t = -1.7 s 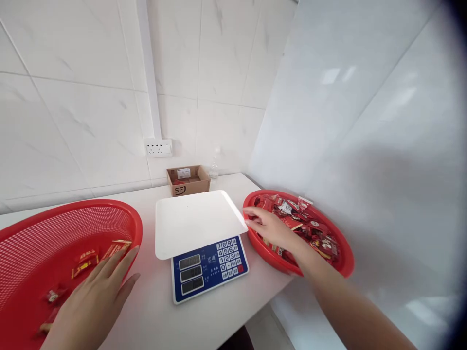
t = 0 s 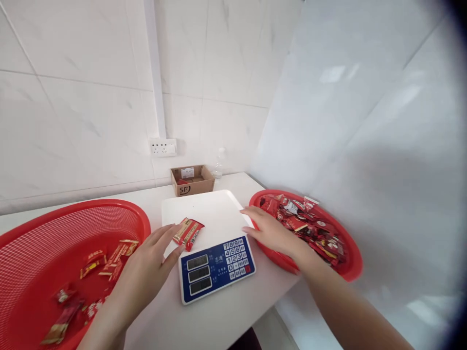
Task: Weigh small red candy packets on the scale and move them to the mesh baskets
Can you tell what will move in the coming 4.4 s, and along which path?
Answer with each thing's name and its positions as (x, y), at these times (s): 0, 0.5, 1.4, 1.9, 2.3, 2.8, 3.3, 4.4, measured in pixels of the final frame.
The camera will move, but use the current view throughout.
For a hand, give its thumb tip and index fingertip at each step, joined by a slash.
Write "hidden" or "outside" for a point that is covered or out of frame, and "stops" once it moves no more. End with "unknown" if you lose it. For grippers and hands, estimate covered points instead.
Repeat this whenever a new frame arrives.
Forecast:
red and gold candy packet: (188, 233) (192, 231) (185, 234) (175, 234) (173, 230) (165, 229) (164, 231) (176, 226)
bunch of red candy packets: hidden hidden (277, 207) (204, 225) (208, 226) (208, 230) (197, 232) (203, 232)
left hand: (179, 242)/(180, 227) (185, 245)/(185, 226) (182, 245)/(185, 226) (198, 261)/(197, 246) (195, 253)/(194, 235) (198, 258)/(194, 235) (199, 259)/(196, 236) (192, 250)/(195, 227)
right hand: (244, 228)/(238, 212) (283, 250)/(269, 237) (273, 215)/(274, 209) (199, 220)/(200, 216) (205, 221)/(201, 216) (213, 218)/(203, 212) (200, 228)/(197, 218) (263, 230)/(259, 234)

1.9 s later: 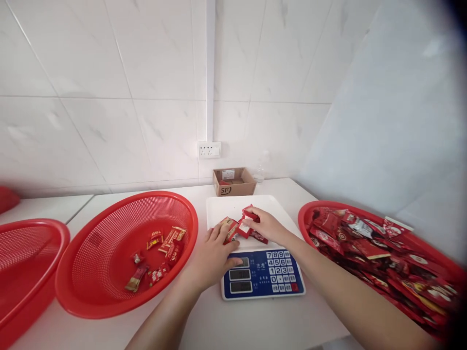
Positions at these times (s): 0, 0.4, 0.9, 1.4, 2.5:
red and gold candy packet: (229, 228) (227, 224) (221, 222) (221, 224) (232, 221)
left hand: (241, 260)/(240, 246) (239, 252)/(237, 233) (241, 256)/(237, 234) (243, 258)/(239, 235) (237, 247)/(239, 226)
right hand: (243, 220)/(243, 216) (249, 222)/(243, 217) (257, 221)/(246, 213) (244, 228)/(239, 218) (317, 246)/(310, 249)

